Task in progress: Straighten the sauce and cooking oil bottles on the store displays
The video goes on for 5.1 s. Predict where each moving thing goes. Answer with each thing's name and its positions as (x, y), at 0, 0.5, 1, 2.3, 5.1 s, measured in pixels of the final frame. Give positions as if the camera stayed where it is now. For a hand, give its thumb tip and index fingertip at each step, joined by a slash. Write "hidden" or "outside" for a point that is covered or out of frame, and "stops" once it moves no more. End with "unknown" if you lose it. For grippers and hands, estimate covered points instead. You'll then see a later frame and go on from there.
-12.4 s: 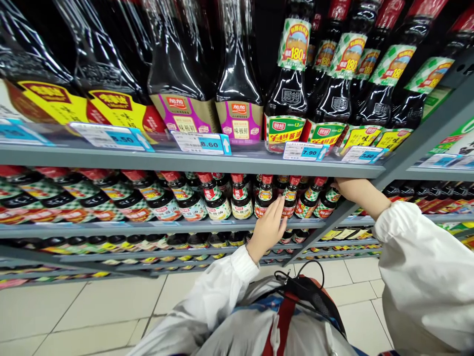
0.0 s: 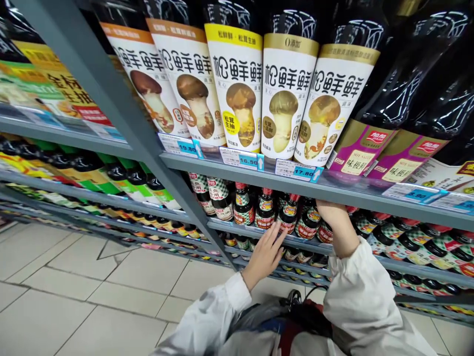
left hand: (278, 248)/(286, 229) (289, 250)/(290, 225) (288, 249)/(290, 226) (288, 248)/(289, 226) (268, 250)/(274, 223)

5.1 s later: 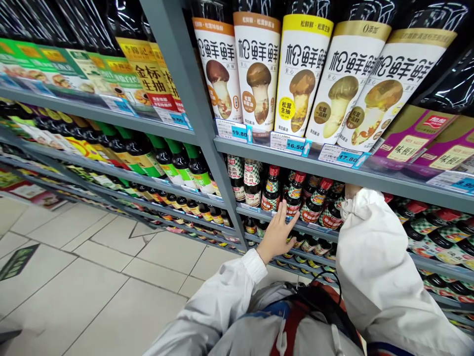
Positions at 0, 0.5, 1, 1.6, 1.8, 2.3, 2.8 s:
left hand: (293, 237)/(301, 211) (291, 237)/(301, 212) (284, 232)/(299, 212) (298, 193)/(289, 183) (298, 193)/(292, 184) (299, 192)/(292, 181) (281, 229)/(286, 215)

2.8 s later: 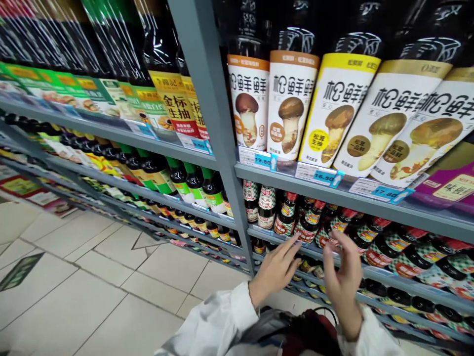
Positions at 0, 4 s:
left hand: (299, 260)/(304, 243) (266, 257)/(273, 248)

